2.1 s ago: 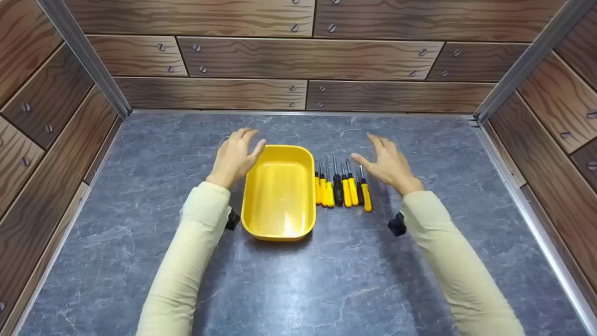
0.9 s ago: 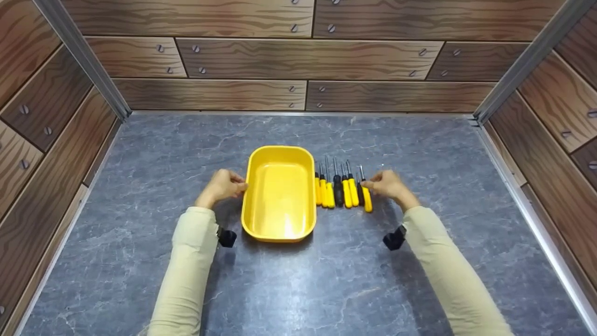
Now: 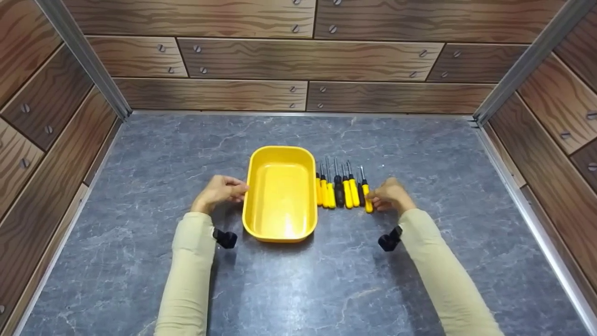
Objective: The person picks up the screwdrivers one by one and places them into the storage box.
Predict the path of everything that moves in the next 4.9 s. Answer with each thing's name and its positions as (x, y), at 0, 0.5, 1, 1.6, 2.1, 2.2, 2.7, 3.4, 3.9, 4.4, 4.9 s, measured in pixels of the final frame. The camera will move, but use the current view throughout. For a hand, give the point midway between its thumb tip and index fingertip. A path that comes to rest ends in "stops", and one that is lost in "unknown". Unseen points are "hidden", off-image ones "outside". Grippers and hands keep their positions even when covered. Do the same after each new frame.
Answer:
yellow-handled screwdriver with black collar: (366, 191) (366, 191) (365, 191) (366, 191) (367, 188) (367, 187) (363, 185) (356, 182) (351, 181) (344, 180) (338, 180)
right hand: (376, 201) (373, 203) (375, 202) (375, 202) (376, 199) (376, 198) (371, 196) (363, 195) (359, 194) (353, 193) (347, 191)

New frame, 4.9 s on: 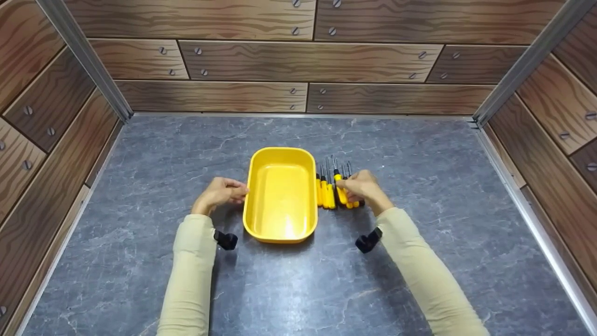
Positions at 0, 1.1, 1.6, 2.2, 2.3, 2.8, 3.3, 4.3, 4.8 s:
yellow-handled screwdriver with black collar: (339, 181) (322, 182) (313, 181) (301, 184) (299, 185) (290, 189) (283, 192) (271, 203) (267, 208)
right hand: (347, 191) (331, 194) (321, 194) (311, 199) (309, 200) (300, 204) (294, 207) (284, 220) (282, 223)

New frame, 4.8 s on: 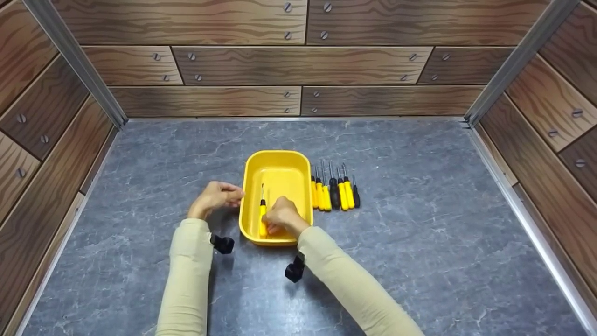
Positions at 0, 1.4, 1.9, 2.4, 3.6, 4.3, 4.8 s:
right hand: (278, 226) (272, 226) (273, 224) (274, 220) (298, 202) (313, 196) (328, 196)

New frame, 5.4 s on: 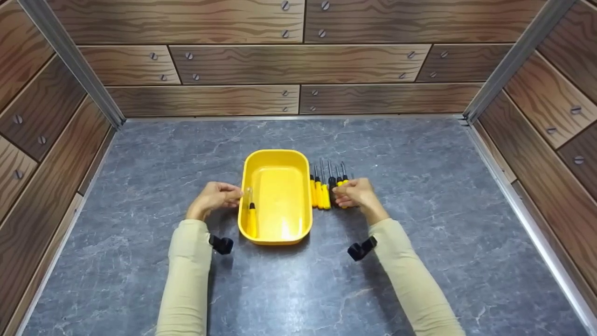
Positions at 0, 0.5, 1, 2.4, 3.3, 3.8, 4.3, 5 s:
right hand: (342, 195) (351, 196) (360, 196) (364, 202) (365, 199) (368, 195) (365, 194) (357, 195)

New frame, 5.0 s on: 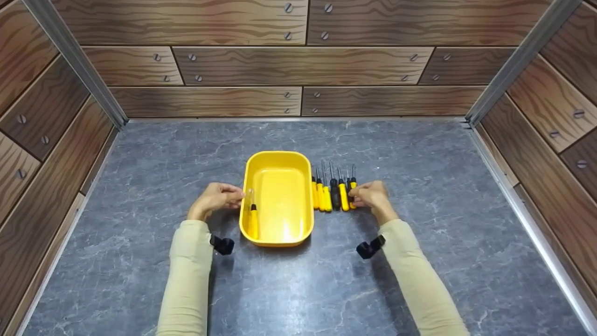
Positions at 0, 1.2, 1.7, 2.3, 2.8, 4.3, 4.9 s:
small black screwdriver: (349, 188) (328, 186) (315, 188) (300, 194) (285, 189) (270, 214) (261, 217)
right hand: (358, 197) (337, 197) (326, 200) (311, 206) (297, 201) (284, 221) (283, 224)

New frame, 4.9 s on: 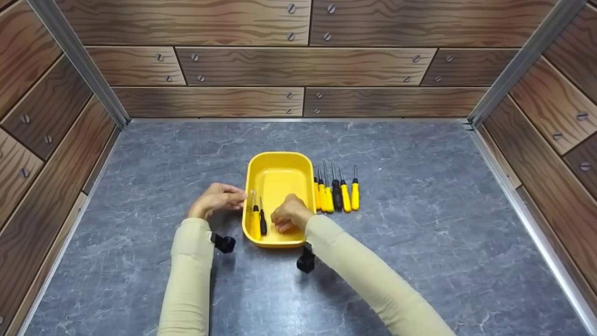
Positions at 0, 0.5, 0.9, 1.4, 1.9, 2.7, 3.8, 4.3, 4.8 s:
right hand: (285, 224) (290, 206) (305, 190) (328, 181) (353, 186) (364, 191) stops

